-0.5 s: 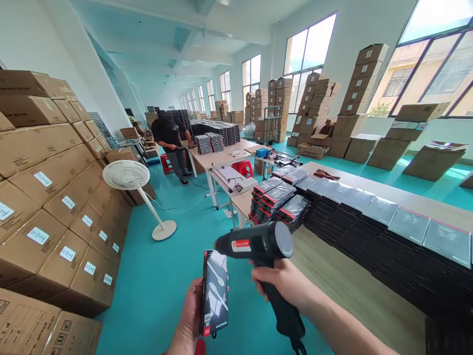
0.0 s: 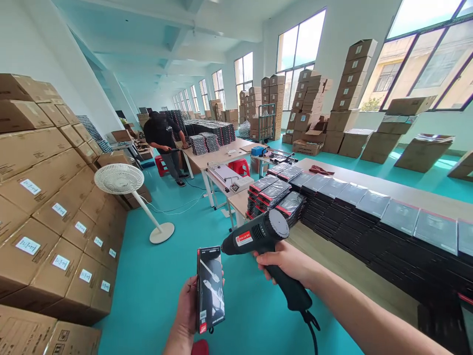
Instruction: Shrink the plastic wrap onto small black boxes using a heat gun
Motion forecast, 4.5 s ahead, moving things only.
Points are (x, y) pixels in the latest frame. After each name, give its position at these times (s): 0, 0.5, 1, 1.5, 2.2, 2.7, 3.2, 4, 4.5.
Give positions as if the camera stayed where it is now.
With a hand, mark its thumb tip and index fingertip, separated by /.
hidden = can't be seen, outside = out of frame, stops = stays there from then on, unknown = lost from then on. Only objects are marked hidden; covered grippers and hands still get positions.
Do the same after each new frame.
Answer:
black heat gun: (262, 235) (251, 268) (244, 277) (247, 233) (264, 261) (241, 271) (259, 268) (262, 273) (264, 277)
small black plastic-wrapped cable box: (211, 288) (207, 277) (208, 272) (208, 283) (184, 269) (176, 275) (180, 277) (187, 279) (209, 301)
left hand: (205, 275)/(214, 270) (200, 267)/(210, 258) (201, 264)/(211, 261) (200, 270)/(210, 264) (170, 266)/(176, 262) (170, 271)/(175, 271) (165, 278)/(176, 267) (184, 280)/(181, 278) (205, 291)/(204, 293)
right hand: (260, 263)/(259, 259) (266, 304)/(263, 295) (259, 313)/(261, 310) (247, 266)/(246, 261) (257, 303)/(255, 299) (244, 306)/(244, 306) (256, 297)/(251, 291) unknown

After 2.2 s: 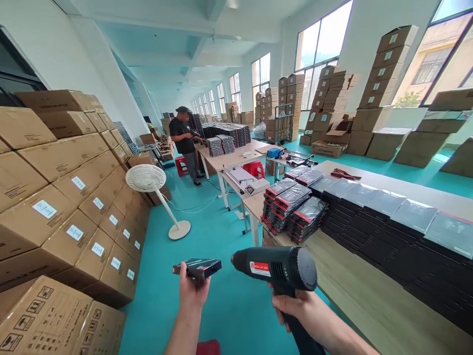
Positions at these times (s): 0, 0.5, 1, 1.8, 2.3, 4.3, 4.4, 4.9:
black heat gun: (279, 268) (255, 276) (274, 275) (277, 281) (279, 285) (340, 310) (333, 302) (306, 283)
small black plastic-wrapped cable box: (198, 267) (191, 273) (194, 275) (201, 277) (222, 302) (224, 309) (227, 310) (233, 317)
left hand: (185, 263)/(191, 260) (185, 268)/(190, 269) (181, 275)/(190, 265) (198, 278)/(195, 276) (218, 292)/(217, 294) (216, 286)/(243, 279) (221, 290)/(244, 281) (228, 297)/(245, 292)
right hand: (272, 312)/(270, 307) (258, 313)/(258, 313) (271, 305)/(265, 298) unknown

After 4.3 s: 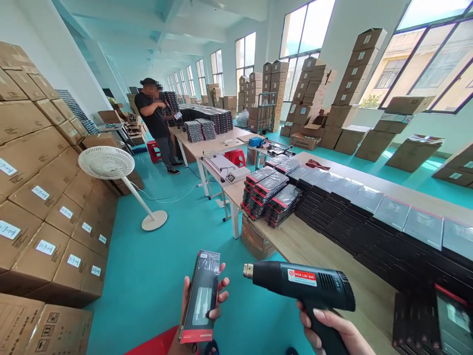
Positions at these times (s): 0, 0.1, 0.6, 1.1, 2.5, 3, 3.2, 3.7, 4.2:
black heat gun: (309, 284) (303, 278) (281, 264) (249, 294) (258, 288) (245, 270) (248, 269) (249, 244) (258, 285)
small black plastic-wrapped cable box: (202, 296) (205, 296) (211, 302) (210, 289) (207, 282) (206, 284) (206, 285) (206, 286) (193, 279)
left hand: (193, 274)/(222, 265) (199, 278)/(223, 266) (206, 283)/(223, 277) (206, 274)/(218, 277) (199, 271)/(211, 264) unknown
right hand: (309, 304)/(298, 304) (303, 299)/(293, 299) (280, 282)/(271, 283) (267, 336)/(269, 332) (274, 317)/(271, 308) (256, 311)/(258, 309) (252, 304)/(254, 301) (243, 278)/(243, 273) (267, 328)/(265, 323)

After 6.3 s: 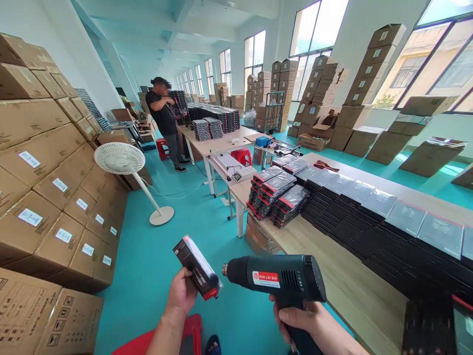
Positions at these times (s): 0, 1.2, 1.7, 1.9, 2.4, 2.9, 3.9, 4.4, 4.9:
black heat gun: (281, 277) (280, 280) (287, 250) (285, 246) (260, 252) (274, 244) (252, 249) (237, 262) (240, 239)
small black plastic-wrapped cable box: (198, 267) (195, 272) (201, 259) (202, 261) (195, 267) (196, 264) (192, 262) (177, 266) (189, 277)
left hand: (195, 271)/(195, 265) (189, 268)/(189, 260) (197, 265)/(197, 258) (197, 266)/(199, 260) (199, 270)/(201, 262) (192, 269)/(192, 263) (187, 268)/(187, 260) (188, 268)/(185, 259) (179, 269)/(181, 264)
right hand: (279, 313)/(273, 308) (285, 312)/(276, 307) (291, 274)/(282, 273) (288, 271)/(280, 271) (261, 276)/(260, 278) (269, 265)/(268, 269) (244, 278)/(244, 280) (238, 284)/(239, 287) (231, 267)/(232, 268)

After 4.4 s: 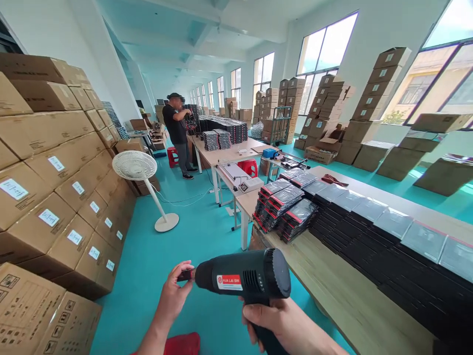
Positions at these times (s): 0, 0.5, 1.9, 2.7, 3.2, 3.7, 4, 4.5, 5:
black heat gun: (249, 276) (253, 253) (263, 257) (249, 251) (263, 281) (253, 295) (263, 291) (264, 260) (257, 298)
small black plastic-wrapped cable box: (187, 275) (197, 288) (201, 306) (211, 306) (192, 289) (191, 291) (192, 289) (209, 295) (199, 299)
left hand: (198, 278)/(195, 269) (189, 279)/(191, 273) (198, 277)/(211, 276) (205, 275)/(216, 277) (183, 276)/(192, 273) (183, 281)/(190, 276) (186, 285)/(192, 274) (207, 288)/(207, 280) (194, 291)/(193, 289)
right hand: (251, 299)/(251, 304) (244, 281)/(244, 283) (262, 266)/(257, 274) (246, 276)/(249, 280) (266, 309)/(264, 313) (250, 322)/(252, 334) (264, 318)/(262, 318) (257, 281)/(257, 284) (267, 337)/(271, 333)

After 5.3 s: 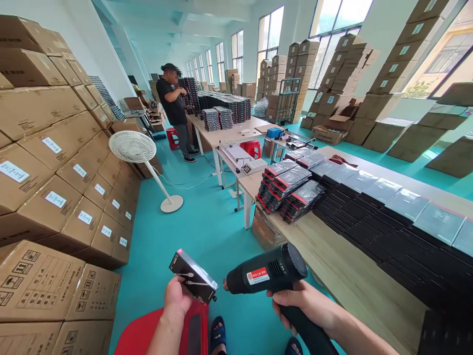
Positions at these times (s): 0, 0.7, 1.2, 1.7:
black heat gun: (271, 272) (261, 274) (259, 302) (266, 251)
small black plastic-wrapped cable box: (194, 275) (188, 281) (191, 287) (207, 293)
left hand: (188, 276)/(186, 270) (181, 273)/(182, 274) (183, 272)/(189, 271) (210, 281)/(210, 273)
right hand: (274, 298)/(271, 299) (264, 295)/(260, 295) (269, 339)/(272, 342) (256, 277)/(257, 281)

